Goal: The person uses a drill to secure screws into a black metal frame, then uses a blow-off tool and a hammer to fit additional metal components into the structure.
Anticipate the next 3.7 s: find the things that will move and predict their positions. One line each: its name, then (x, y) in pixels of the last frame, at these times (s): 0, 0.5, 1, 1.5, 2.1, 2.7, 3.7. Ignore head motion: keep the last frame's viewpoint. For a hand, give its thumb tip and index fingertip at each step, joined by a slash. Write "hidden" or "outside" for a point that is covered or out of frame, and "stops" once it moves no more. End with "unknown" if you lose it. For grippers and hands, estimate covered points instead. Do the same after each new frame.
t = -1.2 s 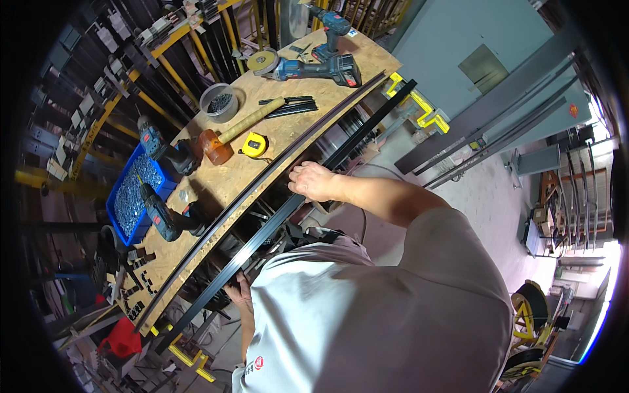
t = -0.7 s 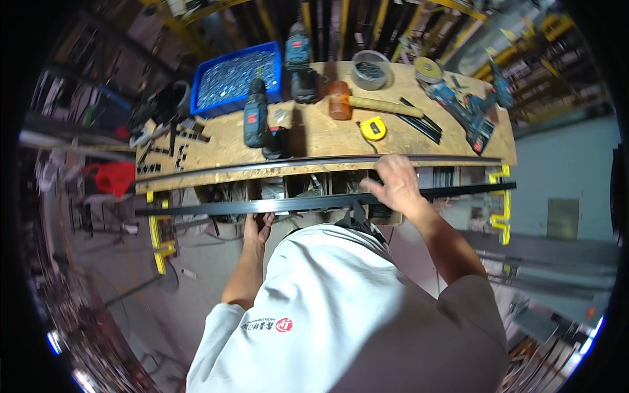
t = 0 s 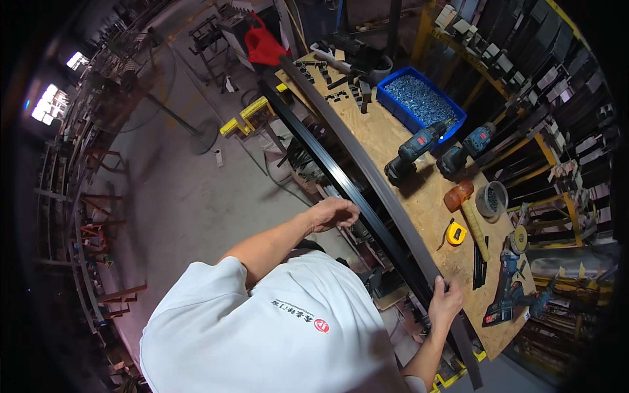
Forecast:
long grey metal strip: (387, 199) (323, 166) (296, 270) (374, 238) (376, 244) (375, 242) (372, 248)
left hand: (348, 204)/(353, 210) (319, 174)/(320, 171) (324, 313)/(332, 305) (347, 228)/(354, 222) (354, 219)/(373, 205) (343, 203)/(362, 194) (346, 210)/(364, 200)
right hand: (437, 280)/(442, 286) (342, 291)/(373, 271) (330, 326)/(366, 320) (399, 319)/(418, 312) (405, 293)/(422, 284) (402, 282)/(418, 276) (402, 284)/(418, 273)

